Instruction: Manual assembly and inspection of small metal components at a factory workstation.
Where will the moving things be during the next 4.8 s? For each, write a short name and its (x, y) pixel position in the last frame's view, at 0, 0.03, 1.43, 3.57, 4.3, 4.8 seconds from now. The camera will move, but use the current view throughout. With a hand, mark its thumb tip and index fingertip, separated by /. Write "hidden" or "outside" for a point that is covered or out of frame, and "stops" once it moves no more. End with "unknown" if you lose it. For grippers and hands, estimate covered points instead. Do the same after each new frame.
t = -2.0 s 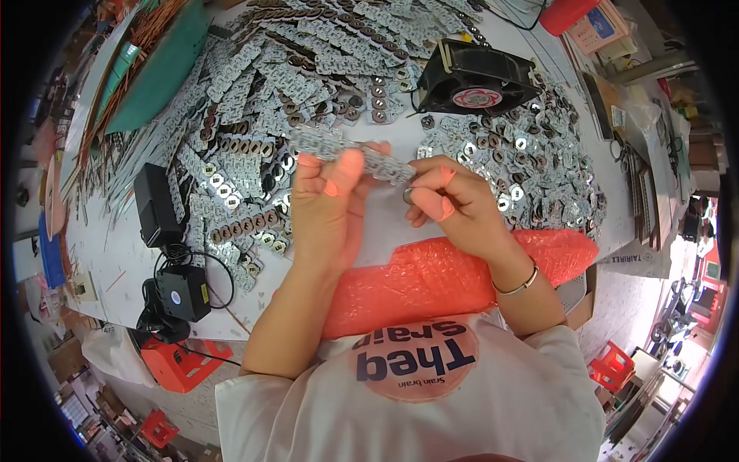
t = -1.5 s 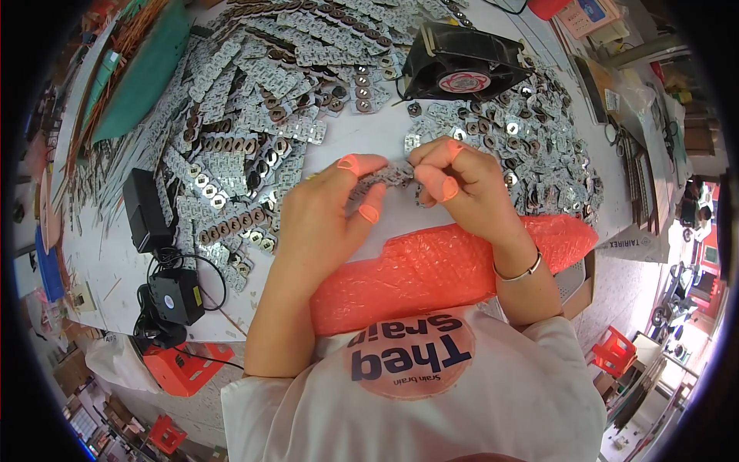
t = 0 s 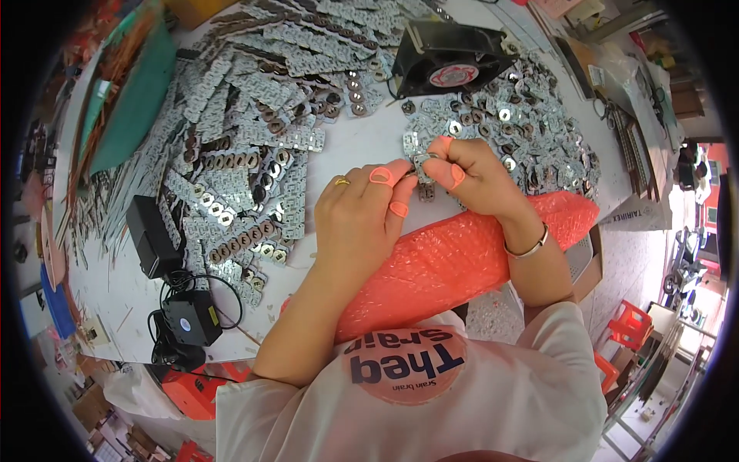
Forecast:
silver strip of linked metal plates: (412, 171) (411, 171) (422, 170) (398, 179) (398, 185) (402, 196)
left hand: (403, 183)/(402, 170) (404, 182)/(402, 170) (411, 185)/(410, 167) (407, 187)/(407, 170) (406, 189)/(401, 172) (417, 200)/(411, 181)
right hand: (424, 166)/(441, 174) (424, 167)/(441, 174) (449, 157)/(449, 161) (446, 161)/(443, 161) (447, 172)/(443, 175) (443, 174)/(440, 183)

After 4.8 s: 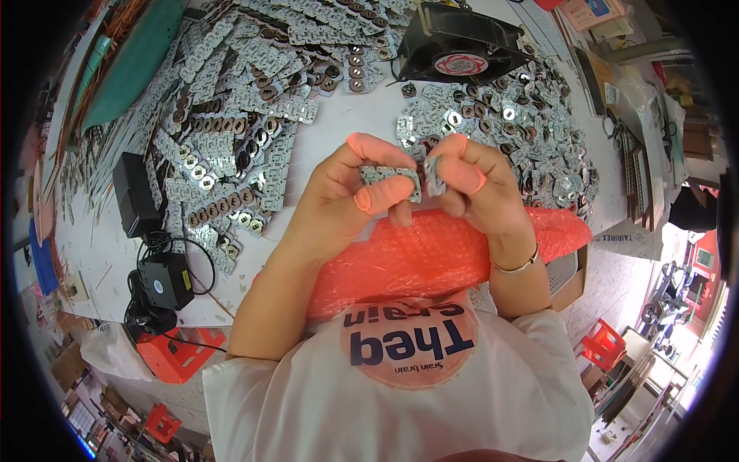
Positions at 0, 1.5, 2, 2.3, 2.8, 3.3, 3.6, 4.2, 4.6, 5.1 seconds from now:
silver strip of linked metal plates: (390, 179) (395, 165) (404, 163) (412, 167) (378, 169) (383, 159) (381, 163) (400, 161) (408, 162) (414, 160)
left hand: (404, 185)/(402, 165) (398, 170)/(391, 146) (399, 172)/(396, 151) (394, 173)/(395, 156) (371, 175)/(369, 156) (371, 160)/(366, 140) (376, 158)/(366, 138) (398, 172)/(394, 143) (392, 179)/(386, 156) (399, 176)/(400, 160)
right hand: (437, 162)/(433, 172) (427, 167)/(427, 168) (439, 154)/(438, 167) (432, 162)/(437, 172) (411, 156)/(412, 157) (420, 156)/(422, 164) (407, 166)/(400, 171) (431, 155)/(426, 163) (423, 163)/(431, 167) (428, 153)/(427, 161)

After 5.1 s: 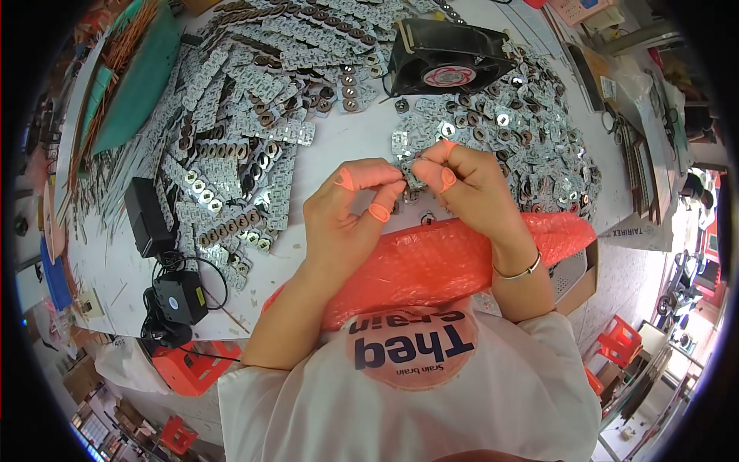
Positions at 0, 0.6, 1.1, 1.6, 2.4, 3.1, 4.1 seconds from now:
silver strip of linked metal plates: hidden hidden hidden hidden (282, 137) (367, 166) (381, 200)
left hand: (394, 192)/(393, 177) (399, 195)/(399, 169) (401, 194)/(403, 164) (414, 198)/(405, 177) (341, 165)/(339, 159) (358, 187)/(349, 171) (378, 203)/(370, 197)
right hand: (421, 167)/(422, 175) (421, 180)/(420, 186) (421, 169)/(422, 179) (462, 129)/(456, 135) (397, 166)/(384, 168) (411, 159)/(401, 163) (400, 195)/(401, 193)

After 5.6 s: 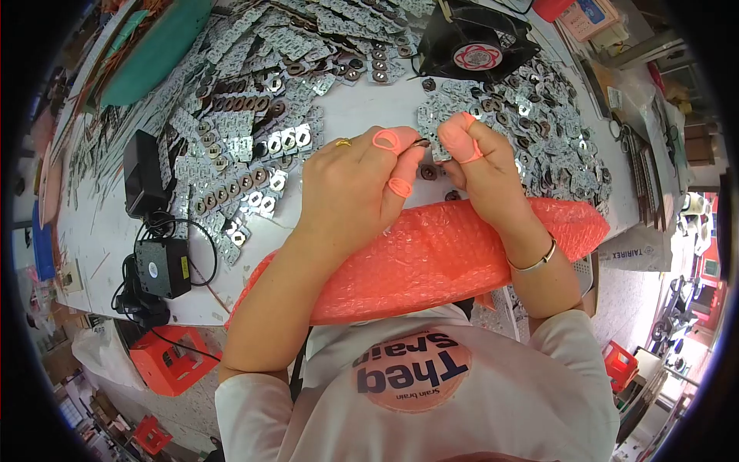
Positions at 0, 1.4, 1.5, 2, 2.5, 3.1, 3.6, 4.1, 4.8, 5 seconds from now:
silver strip of linked metal plates: (423, 143) (419, 158) (403, 163) (401, 148) (442, 154) (433, 130) hidden hidden (487, 245) (469, 222)
left hand: (415, 157)/(409, 146) (429, 172)/(422, 148) (424, 171)/(419, 147) (415, 155)/(405, 133) (419, 162)/(440, 141) (442, 146)/(432, 131) (470, 153)/(459, 139) (513, 266)/(518, 247) (492, 267)/(496, 256) (464, 240)/(469, 228)
right hand: (446, 125)/(447, 149) (462, 137)/(453, 153) (455, 136)/(452, 150) (449, 130)/(449, 148) (459, 143)/(465, 155) (468, 115)/(470, 115) (506, 77)/(498, 85) (550, 37)/(528, 36) (435, 366)/(431, 355) (429, 349)/(421, 340)

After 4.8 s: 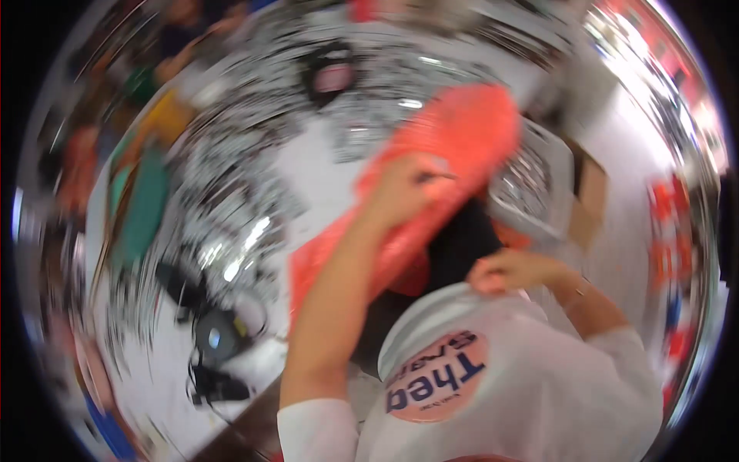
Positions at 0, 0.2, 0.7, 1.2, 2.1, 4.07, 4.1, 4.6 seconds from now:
silver strip of linked metal plates: (430, 176) (404, 173) (398, 169) (391, 180) (391, 197) (419, 195) stops
red bubble wrap pad: (410, 191) (410, 191) (410, 191) (410, 191) (410, 191) (424, 178) (428, 175) (433, 177)
left hand: (446, 184)/(442, 177) (413, 186)/(409, 177) (400, 179)/(396, 170) (406, 190)/(399, 180) (410, 202)/(400, 191) (425, 210)/(421, 196) stops
right hand: (487, 291)/(479, 289) (478, 291)/(468, 292) (512, 275)/(508, 268) (348, 251)/(340, 251) (299, 227)/(288, 227) (477, 117)/(483, 105) (482, 117)/(487, 106) (487, 111)/(480, 88)

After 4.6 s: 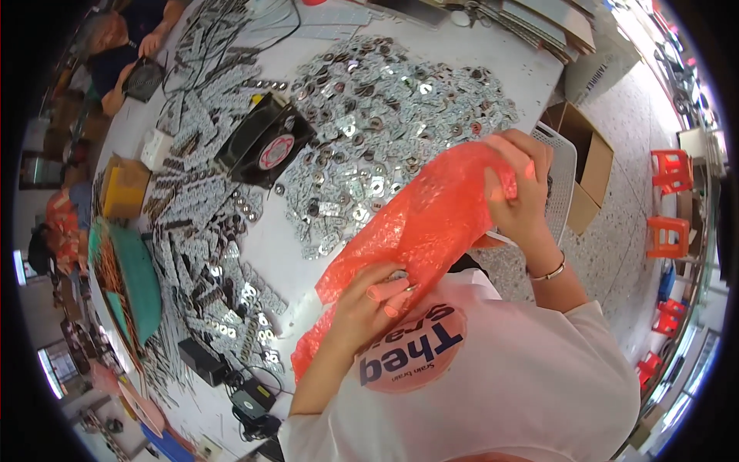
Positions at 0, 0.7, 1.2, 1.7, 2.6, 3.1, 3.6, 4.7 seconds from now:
silver strip of linked metal plates: (398, 278) (290, 246) (305, 246) (300, 256) (299, 239) (303, 232) (306, 220) (314, 233)
red bubble wrap pad: (416, 237) (382, 279) stops
left hand: (407, 293)/(403, 282) (303, 258)/(296, 248) (314, 259)/(300, 245) (306, 260)/(293, 247) (308, 245)/(296, 233) (306, 239)/(294, 233) (305, 239)/(296, 231) (313, 249)/(299, 242)
right hand: (490, 171)/(485, 142) (309, 234)/(298, 232) (315, 226)/(321, 226) (318, 230)/(323, 229) (306, 210)/(317, 215) (310, 210)/(322, 217) (314, 209)/(321, 209) (314, 224)/(326, 226)

